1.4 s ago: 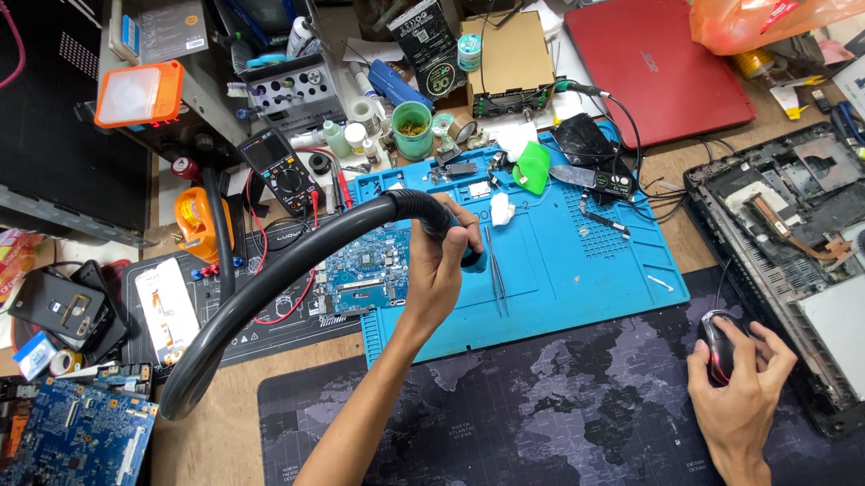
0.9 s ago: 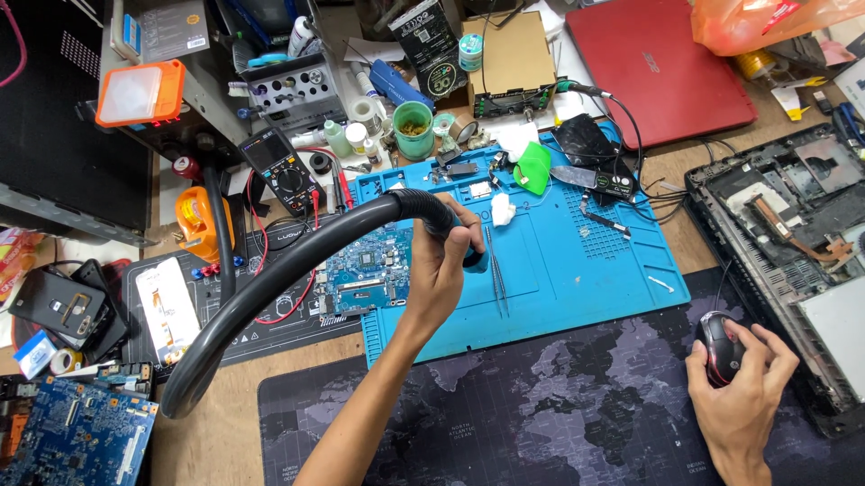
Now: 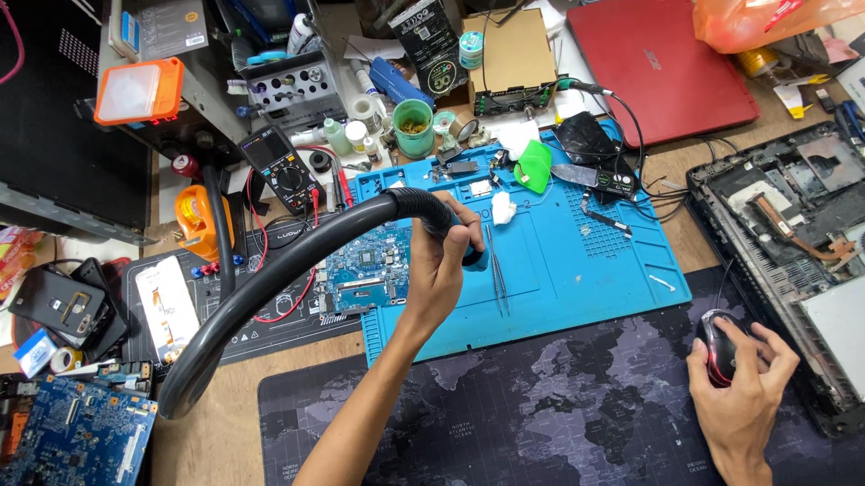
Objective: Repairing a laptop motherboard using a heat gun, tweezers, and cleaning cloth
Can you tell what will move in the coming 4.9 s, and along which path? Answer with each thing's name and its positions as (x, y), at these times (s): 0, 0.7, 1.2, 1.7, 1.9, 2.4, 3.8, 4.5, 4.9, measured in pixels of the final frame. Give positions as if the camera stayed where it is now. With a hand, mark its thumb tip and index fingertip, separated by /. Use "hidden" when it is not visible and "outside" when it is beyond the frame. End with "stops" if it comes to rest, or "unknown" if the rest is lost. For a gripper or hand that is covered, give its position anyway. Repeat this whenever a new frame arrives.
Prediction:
heat gun with black hose: (441, 220) (441, 221) (441, 221) (440, 220) (440, 219) (440, 220) (399, 219) (409, 221) (422, 218)
left hand: (460, 230)/(465, 214) (460, 232)/(468, 215) (460, 230)/(465, 213) (457, 228)/(463, 214) (457, 228)/(465, 213) (456, 230)/(462, 213) (416, 226)/(425, 214) (424, 229)/(433, 214) (438, 228)/(445, 210)
right hand: (700, 347)/(721, 323) (705, 344)/(723, 321) (704, 343)/(725, 320) (701, 343)/(740, 322) (701, 343)/(733, 317) (703, 343)/(724, 320) (679, 330)/(712, 307) (703, 343)/(734, 313) (703, 344)/(734, 318)

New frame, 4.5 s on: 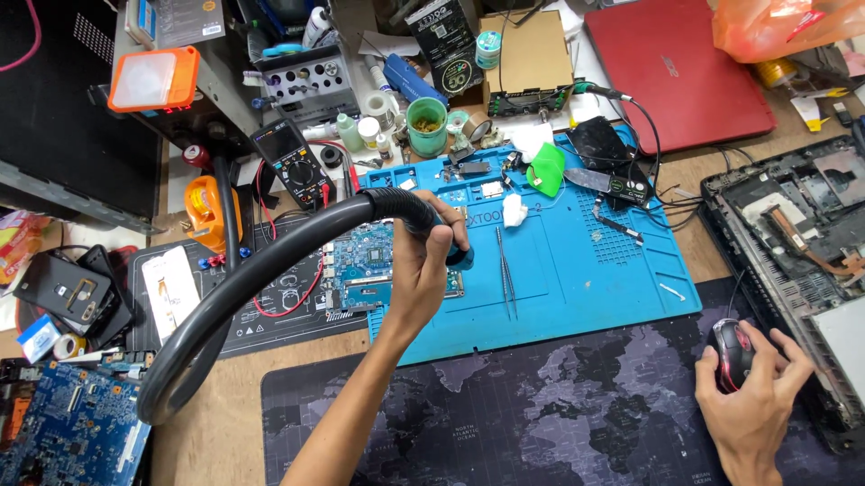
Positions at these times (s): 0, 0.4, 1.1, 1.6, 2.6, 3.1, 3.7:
heat gun with black hose: (424, 220) (438, 218) stops
left hand: (440, 230)/(448, 214) (454, 229)/(461, 211) (461, 228)/(466, 210) (459, 229)/(465, 209) (457, 231)/(463, 211) (463, 230)/(469, 212) (454, 230)/(461, 212)

